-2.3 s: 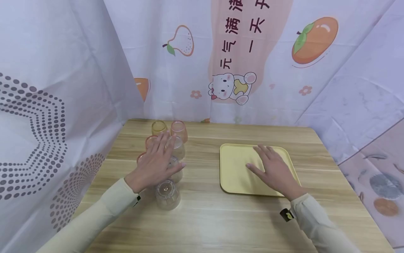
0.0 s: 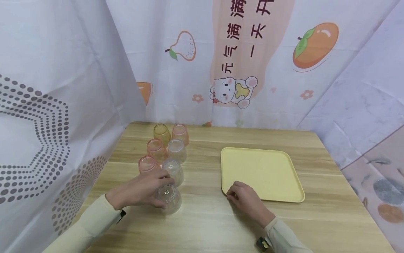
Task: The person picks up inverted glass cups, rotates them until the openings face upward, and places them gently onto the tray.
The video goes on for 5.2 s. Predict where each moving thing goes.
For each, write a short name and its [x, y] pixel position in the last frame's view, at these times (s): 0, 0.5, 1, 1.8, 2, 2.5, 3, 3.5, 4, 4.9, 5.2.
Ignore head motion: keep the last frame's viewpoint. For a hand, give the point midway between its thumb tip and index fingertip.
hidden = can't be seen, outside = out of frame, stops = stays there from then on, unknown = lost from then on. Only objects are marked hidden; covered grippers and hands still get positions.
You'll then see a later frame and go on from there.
clear glass cup: [169, 199] [169, 200] [170, 200] [181, 192] [184, 189] [193, 182] [197, 178] [200, 178] [203, 178] [222, 169] [231, 165]
left hand: [167, 198] [167, 199] [167, 200] [179, 192] [181, 189] [187, 182] [191, 180] [193, 181] [195, 182] [199, 184] [203, 186]
right hand: [227, 199] [227, 199] [227, 199] [227, 199] [227, 199] [223, 196] [216, 188] [216, 188] [217, 186] [232, 177] [240, 173]

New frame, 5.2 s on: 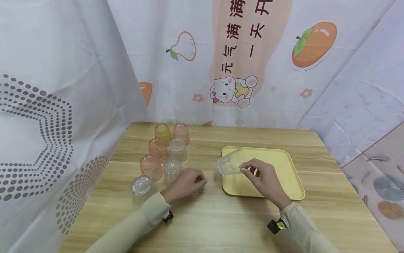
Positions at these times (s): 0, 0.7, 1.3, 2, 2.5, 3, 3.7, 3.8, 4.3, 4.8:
clear glass cup: [231, 163] [241, 159] [248, 158] [260, 156] [271, 153] [278, 153] [280, 154] stops
left hand: [204, 185] [215, 190] [218, 189] stops
right hand: [240, 171] [251, 167] [258, 164] [272, 159] [283, 155] [289, 155] [289, 156] [289, 156] stops

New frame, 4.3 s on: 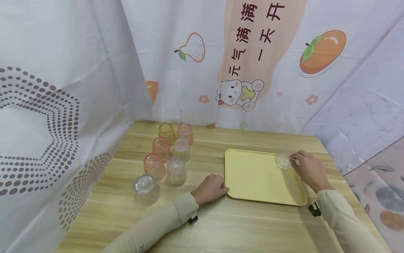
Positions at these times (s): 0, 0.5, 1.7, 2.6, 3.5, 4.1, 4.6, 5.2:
left hand: [222, 193] [222, 193] [223, 193] [224, 193] [224, 193] [220, 189] [208, 184] [170, 176]
right hand: [292, 161] [290, 160] [266, 172] [244, 187] [234, 200] stops

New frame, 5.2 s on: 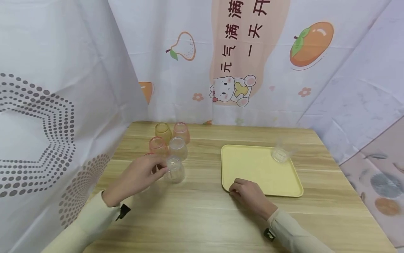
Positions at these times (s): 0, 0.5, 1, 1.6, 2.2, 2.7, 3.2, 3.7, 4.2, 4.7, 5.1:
clear glass cup: [144, 187] [144, 187] [145, 187] [145, 187] [146, 187] [148, 190] [153, 193] [159, 194] [165, 194] [175, 190] [182, 188]
left hand: [165, 173] [146, 183] [143, 185] [145, 187] [146, 188] [146, 189] [151, 191] [156, 190] [164, 190] [173, 190] [179, 185]

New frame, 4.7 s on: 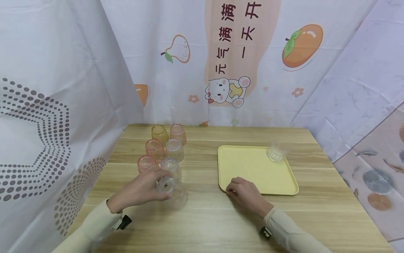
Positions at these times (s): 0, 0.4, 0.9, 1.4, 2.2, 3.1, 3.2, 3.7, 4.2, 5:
clear glass cup: [172, 191] [178, 189] [185, 186] [194, 179] [206, 178] [215, 173] [217, 173] [223, 169] [232, 165] [249, 159]
left hand: [169, 191] [175, 186] [183, 184] [192, 178] [197, 182] [200, 182] [200, 185] [206, 188] [213, 188] [214, 188]
right hand: [227, 195] [227, 195] [226, 195] [219, 187] [219, 185] [226, 179] [228, 178] [235, 176] [243, 173] [260, 168]

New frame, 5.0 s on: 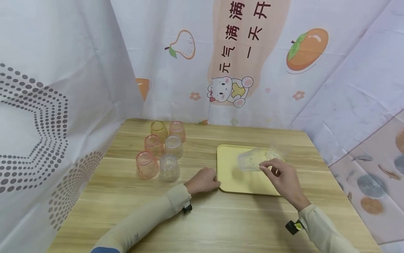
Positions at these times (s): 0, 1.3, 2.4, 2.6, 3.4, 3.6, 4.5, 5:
clear glass cup: [251, 160] [280, 168] [281, 168] [281, 168] [285, 167] stops
right hand: [261, 169] [288, 175] [286, 173] [286, 172] [263, 175] [255, 177] [231, 189] [225, 194]

